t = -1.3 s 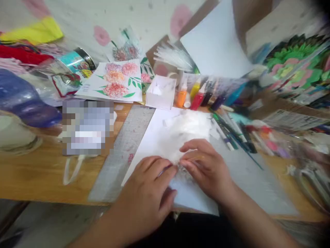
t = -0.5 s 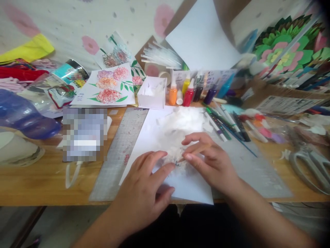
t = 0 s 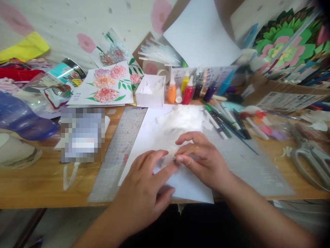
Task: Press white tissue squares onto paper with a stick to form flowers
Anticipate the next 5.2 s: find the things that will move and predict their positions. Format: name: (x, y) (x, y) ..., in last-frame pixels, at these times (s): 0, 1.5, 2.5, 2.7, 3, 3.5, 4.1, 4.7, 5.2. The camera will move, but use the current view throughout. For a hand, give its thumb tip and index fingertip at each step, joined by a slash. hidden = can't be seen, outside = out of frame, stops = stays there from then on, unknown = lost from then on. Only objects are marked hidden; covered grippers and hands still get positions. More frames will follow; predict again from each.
thin wooden stick: (190, 155) (211, 157) (187, 150) (208, 141) (217, 139) (203, 143) (200, 169) (205, 139) (234, 134)
white tissue square: hidden hidden hidden hidden (186, 138) (179, 139) (170, 160) (173, 155) (186, 138)
left hand: (167, 184)/(178, 164) (165, 184)/(174, 165) (164, 184)/(175, 166) (164, 185)/(174, 167) (164, 182)/(172, 166) (163, 184)/(172, 168) (166, 185)/(171, 170) (164, 184)/(171, 170) (163, 183)/(172, 168)
right hand: (178, 156)/(178, 160) (198, 156)/(193, 155) (177, 154)/(177, 160) (198, 141)/(194, 144) (208, 139)/(204, 144) (192, 141)/(188, 144) (191, 171)/(183, 172) (196, 140)/(192, 139) (224, 133)/(217, 135)

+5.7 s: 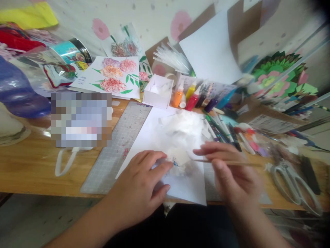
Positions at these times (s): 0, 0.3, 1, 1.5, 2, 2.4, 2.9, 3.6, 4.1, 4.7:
thin wooden stick: (229, 163) (209, 170) (225, 185) (203, 164) (186, 157) (197, 161) (191, 157) (210, 163) (209, 160) (188, 160)
white tissue square: (181, 152) (177, 155) (181, 155) (175, 157) (172, 157) hidden hidden hidden hidden hidden
right hand: (213, 160)/(207, 158) (194, 170)/(189, 168) (201, 175)/(194, 171) (192, 164)/(186, 163) (177, 157)/(176, 162) (193, 159)/(191, 164) (183, 156)/(182, 162) (197, 162)/(190, 160) (201, 160)/(196, 162) (182, 161)/(181, 165)

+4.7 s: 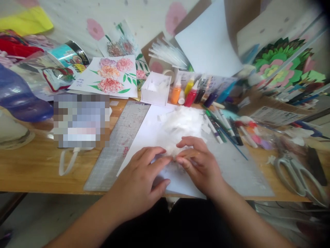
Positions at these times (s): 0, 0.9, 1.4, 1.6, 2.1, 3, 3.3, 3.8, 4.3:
thin wooden stick: (187, 155) (219, 144) (220, 139) (216, 135) (222, 134) (195, 151) (202, 158) (189, 157) (192, 160)
white tissue square: hidden hidden (190, 137) (190, 137) (192, 137) (174, 153) (174, 152) (174, 155) hidden
left hand: (164, 177)/(172, 160) (164, 178)/(174, 164) (165, 179)/(177, 159) (164, 181)/(177, 165) (164, 179)/(175, 167) (165, 182)/(176, 168) (166, 181)/(176, 168) (165, 181)/(177, 167) (166, 186)/(180, 171)
right hand: (181, 157)/(180, 160) (208, 143)/(205, 144) (208, 139)/(205, 141) (208, 135)/(206, 138) (210, 132)/(206, 135) (186, 150)/(181, 154) (190, 157)/(184, 157) (183, 155)/(180, 157) (184, 159)/(182, 162)

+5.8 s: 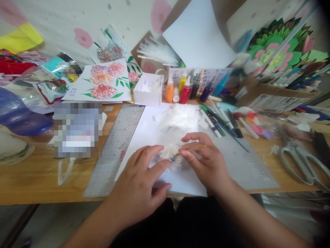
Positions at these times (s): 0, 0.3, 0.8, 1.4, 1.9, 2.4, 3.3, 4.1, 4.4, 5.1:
thin wooden stick: (193, 149) (187, 153) (190, 153) (219, 134) (203, 138) (206, 162) (192, 157) (197, 161) (197, 168) (198, 162)
white tissue square: hidden hidden hidden (186, 136) (180, 135) (177, 145) (170, 153) (172, 154) hidden hidden
right hand: (183, 151)/(181, 154) (181, 153)/(179, 158) (184, 152)/(181, 156) (212, 133)/(207, 136) (195, 138)/(191, 141) (190, 162)/(183, 159) (181, 157)/(177, 157) (188, 161)/(182, 158) (186, 166)/(181, 166) (192, 162)/(185, 161)

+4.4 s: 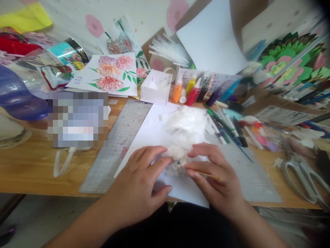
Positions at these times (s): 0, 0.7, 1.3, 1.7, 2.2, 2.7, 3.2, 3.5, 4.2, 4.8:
thin wooden stick: (204, 174) (206, 167) (200, 158) (197, 152) (204, 155) (225, 141) (230, 142) (225, 141) (211, 178) (197, 164)
white tissue square: hidden hidden hidden hidden hidden (194, 140) (196, 142) (195, 140) (179, 158) (176, 154)
left hand: (165, 183)/(172, 161) (167, 188)/(177, 170) unknown
right hand: (192, 170)/(186, 169) (198, 166)/(191, 165) (190, 157)/(185, 159) (186, 153)/(182, 155) (195, 153)/(192, 157) (216, 140)/(210, 143) (222, 140)/(216, 142) (220, 139)/(214, 141) (197, 178)/(190, 176) (186, 162)/(182, 163)

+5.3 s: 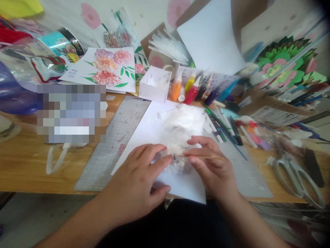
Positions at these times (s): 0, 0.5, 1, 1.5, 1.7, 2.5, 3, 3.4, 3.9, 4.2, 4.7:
thin wooden stick: (197, 156) (244, 143) (216, 131) (203, 147) (200, 149) (202, 158) (200, 167) (200, 162) (207, 167) (223, 135) (220, 130)
white tissue square: hidden hidden (191, 135) (176, 158) (174, 152) (175, 154) hidden hidden hidden hidden hidden
right hand: (191, 157)/(185, 156) (230, 141)/(224, 141) (207, 130)/(203, 135) (196, 146)/(191, 148) (189, 151)/(185, 156) (195, 158)/(190, 155) (189, 167)/(185, 165) (191, 161)/(185, 158) (195, 166)/(190, 163) (212, 133)/(208, 137) (208, 127)/(204, 130)

